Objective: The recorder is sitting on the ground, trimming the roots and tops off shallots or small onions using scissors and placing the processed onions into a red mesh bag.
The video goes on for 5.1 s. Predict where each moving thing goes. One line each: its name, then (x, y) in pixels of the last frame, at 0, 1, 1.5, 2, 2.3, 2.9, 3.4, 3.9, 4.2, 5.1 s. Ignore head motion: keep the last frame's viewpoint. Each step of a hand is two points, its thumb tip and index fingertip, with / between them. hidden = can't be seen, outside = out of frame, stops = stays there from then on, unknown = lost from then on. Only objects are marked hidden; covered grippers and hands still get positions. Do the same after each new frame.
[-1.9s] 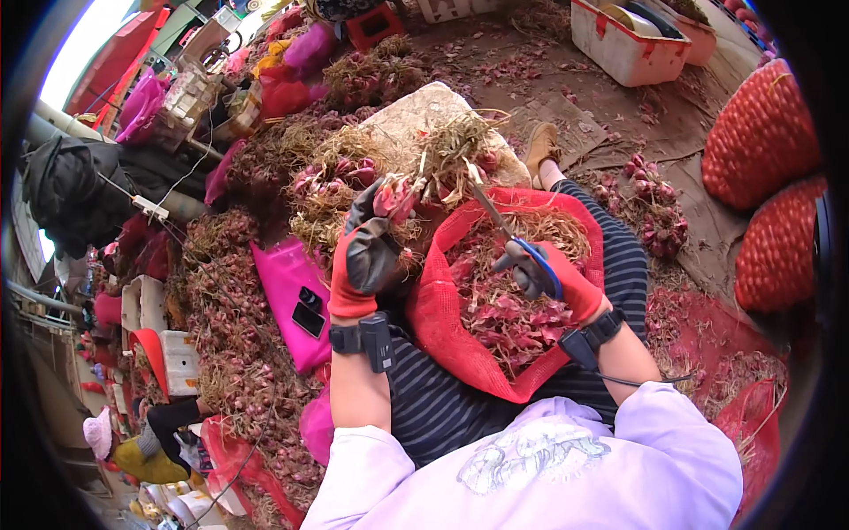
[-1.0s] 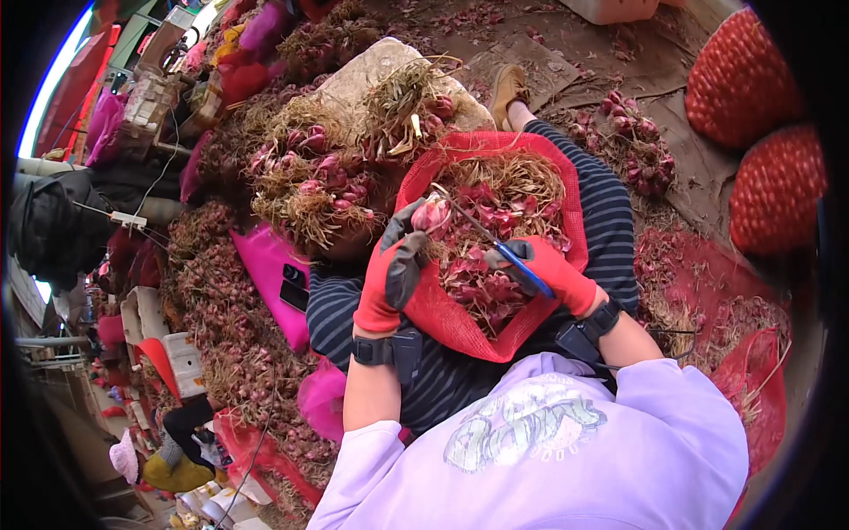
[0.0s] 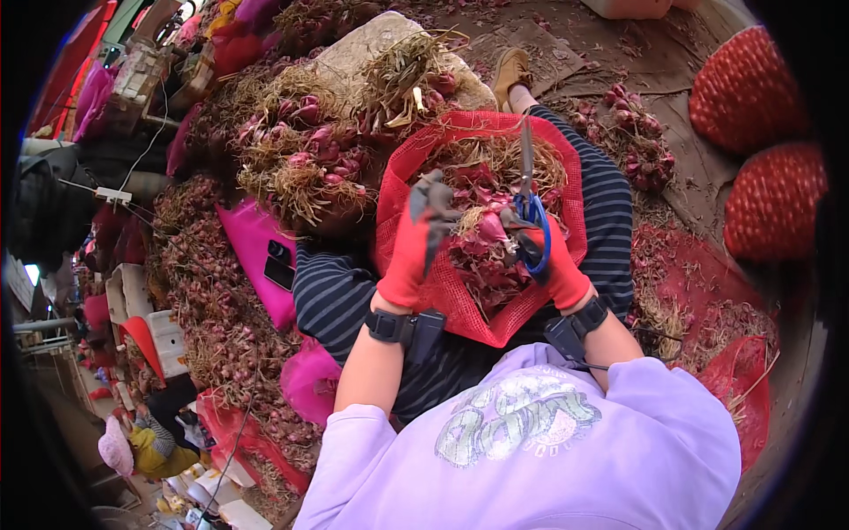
blue-handled scissors: (525, 193) (520, 229) (520, 242) (521, 238) (523, 240) (528, 242) (515, 184) (509, 188) (522, 219) (535, 234)
red shallot cluster: (488, 227) (443, 211) (454, 220) (444, 207) (444, 206) (452, 214) (476, 204) (465, 221) (438, 202) (446, 210)
left hand: (446, 207)/(451, 189) (438, 226)/(434, 187) (476, 240)/(446, 184) (450, 223)/(429, 181) (447, 223)/(431, 183) (470, 227)/(442, 182) (471, 221)/(454, 180) (476, 240)/(474, 206) (440, 209)/(438, 183) (454, 233)/(454, 190)
right hand: (507, 221)/(501, 215) (516, 264)/(533, 231) (517, 270)/(530, 252) (524, 265)/(534, 242) (526, 266)/(540, 238) (524, 265)/(538, 256) (508, 211)/(494, 202) (498, 220)/(489, 209) (519, 247)/(530, 223) (533, 258)/(544, 235)

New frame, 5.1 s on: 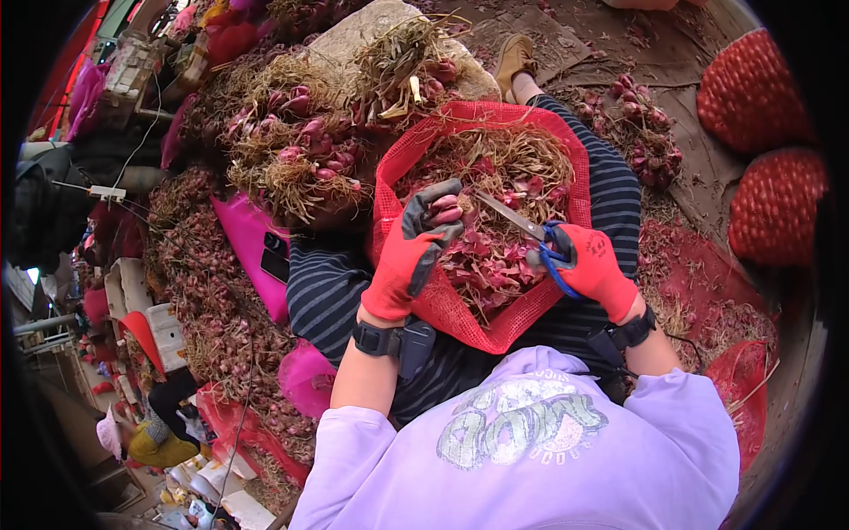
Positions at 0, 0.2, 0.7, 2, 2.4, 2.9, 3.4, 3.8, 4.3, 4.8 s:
blue-handled scissors: (539, 233) (536, 233) (535, 245) (557, 211) (505, 191) (515, 198) (514, 198) (539, 181) (534, 194) (544, 184)
red shallot cluster: (446, 208) (444, 208) (453, 207) (452, 203) (462, 214) (496, 223) (485, 219) (497, 203) (479, 201) (508, 200)
left hand: (454, 233)/(454, 186) (450, 235)/(451, 185) (456, 224)/(458, 190) (432, 220)/(439, 202) (434, 220)/(443, 207) (452, 224)/(457, 202) (465, 234)/(468, 211) (485, 236)/(477, 224) (461, 216)/(455, 203) (433, 198)/(447, 189)
right hand: (536, 259)/(548, 235) (534, 263)/(548, 237) (530, 267)/(531, 262) (545, 234)/(540, 229) (488, 230)/(478, 220) (522, 224)/(497, 229) (508, 232)/(495, 218) (541, 199)/(507, 183) (503, 216)/(494, 190) (536, 200)/(512, 197)

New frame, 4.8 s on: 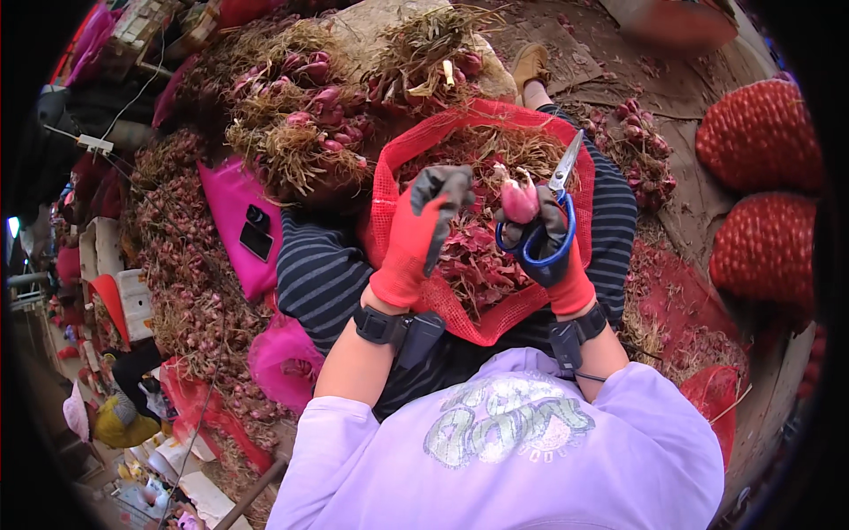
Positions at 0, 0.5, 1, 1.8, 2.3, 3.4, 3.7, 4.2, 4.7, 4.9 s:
blue-handled scissors: (556, 188) (548, 190) (543, 199) (517, 213) (526, 228) (540, 237) (540, 236) (537, 244) (545, 236) (565, 209)
red shallot cluster: (519, 199) (518, 207) (510, 203) (446, 184) (449, 175) (453, 191) (460, 199) (477, 212) (467, 184) (483, 191)
left hand: (448, 185)/(462, 178) (483, 222)/(485, 201) (503, 235)/(495, 218) (429, 168)/(448, 173) (430, 172)/(437, 160) (429, 170)/(459, 177) (437, 176)/(463, 187) (459, 191)/(474, 193) (470, 200)/(454, 163) (490, 210)/(469, 173)
right hand: (547, 202)/(522, 196) (541, 209)/(521, 212) (514, 242)/(517, 212) (510, 246)/(518, 220) (528, 255)/(544, 229) (539, 263)/(556, 234) (547, 263)/(562, 234) (541, 266)/(552, 243) (547, 258)/(561, 237) (541, 231)/(543, 220)

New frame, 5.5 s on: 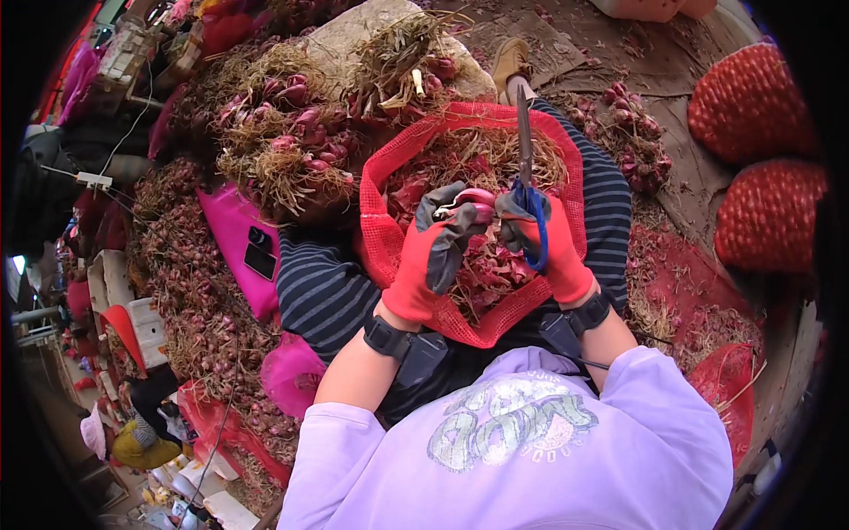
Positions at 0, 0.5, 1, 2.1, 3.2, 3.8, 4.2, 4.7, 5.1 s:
blue-handled scissors: (525, 180) (531, 231) (548, 217) (494, 190) (512, 186) (541, 182) (531, 202) (530, 218) (520, 238)
red shallot cluster: (475, 205) (414, 178) hidden hidden hidden hidden hidden hidden hidden
small red shallot: hidden hidden hidden (336, 109) (471, 199) (486, 214) (489, 213) (464, 199) (464, 205)
left hand: (465, 204)/(466, 187) (385, 184)/(401, 168) (293, 394)/(285, 389) (346, 115)/(338, 99) (451, 198)/(465, 196) (471, 215)/(483, 204) (467, 209)/(482, 198) (448, 199)/(457, 177) (445, 203)/(460, 183)
right hand: (504, 207)/(499, 204) (520, 240)/(521, 236) (531, 224)/(525, 209) (495, 210)/(495, 205) (497, 217)/(484, 199) (517, 213)/(503, 211) (505, 219)/(502, 203) (524, 234)/(525, 219) (521, 258)/(534, 239)

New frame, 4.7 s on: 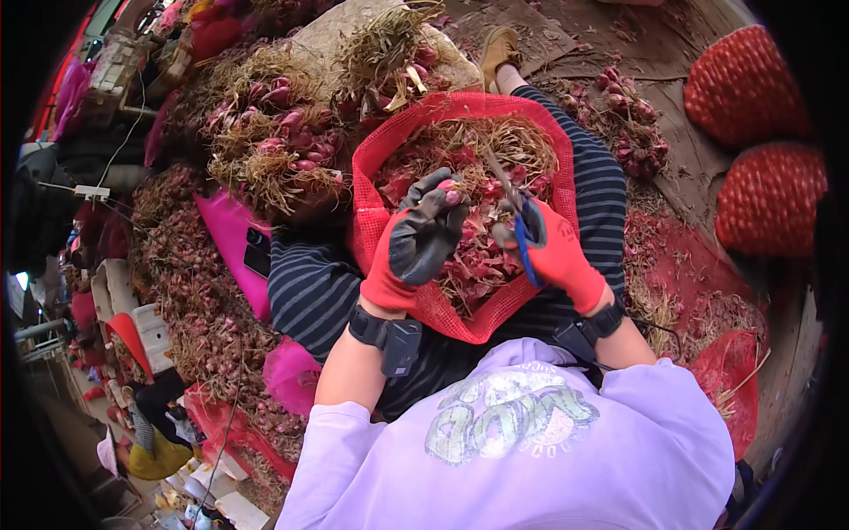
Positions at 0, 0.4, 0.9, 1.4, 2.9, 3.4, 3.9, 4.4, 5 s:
blue-handled scissors: (517, 208) (509, 229) (523, 223) (515, 228) (524, 229) (515, 181) (550, 169) (555, 183) (510, 168)
small red shallot: (448, 192) (448, 199) (442, 191) (444, 197) (454, 199) (469, 203) (486, 188) (454, 170) (478, 196)
left hand: (431, 194)/(440, 170) (428, 197)/(443, 177) (436, 199)/(438, 174) (445, 205)/(441, 176) (433, 196)/(447, 180) (430, 189)/(449, 179) (431, 183)/(420, 163) (447, 175)/(459, 175) (418, 182)/(429, 168)
right hand: (512, 225)/(513, 210) (510, 249)/(524, 229) (519, 247)/(525, 234) (517, 248)/(530, 236) (515, 250)/(520, 249) (493, 215)/(480, 200) (531, 183)/(519, 173) (531, 199)/(517, 183) (502, 191)/(480, 191)

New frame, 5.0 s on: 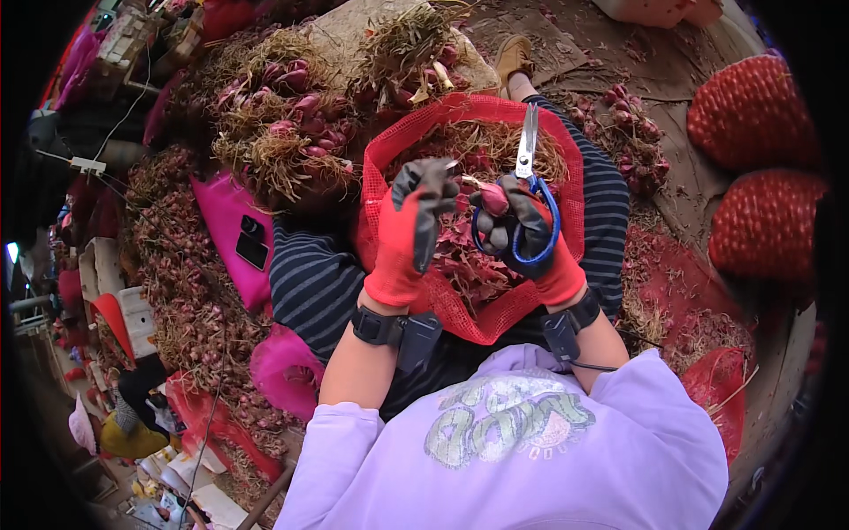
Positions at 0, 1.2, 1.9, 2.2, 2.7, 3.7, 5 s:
blue-handled scissors: (525, 172) (538, 185) (527, 185) (540, 199) (523, 196) (545, 217) (540, 216)
small red shallot: (492, 197) (499, 208) (500, 223) (497, 234) (470, 186) (475, 190) (468, 185)
left hand: (437, 177)/(448, 164) (476, 224)/(477, 224) (501, 236)/(496, 199) (476, 222)/(473, 193) (453, 186)/(469, 172) (462, 193)/(470, 173) (453, 187)/(463, 164)
right hand: (516, 195)/(494, 193) (509, 215)/(499, 194) (517, 207)/(500, 209) (509, 226)/(496, 220) (513, 227)/(526, 199) (540, 242)/(551, 218) (541, 239)/(552, 214)

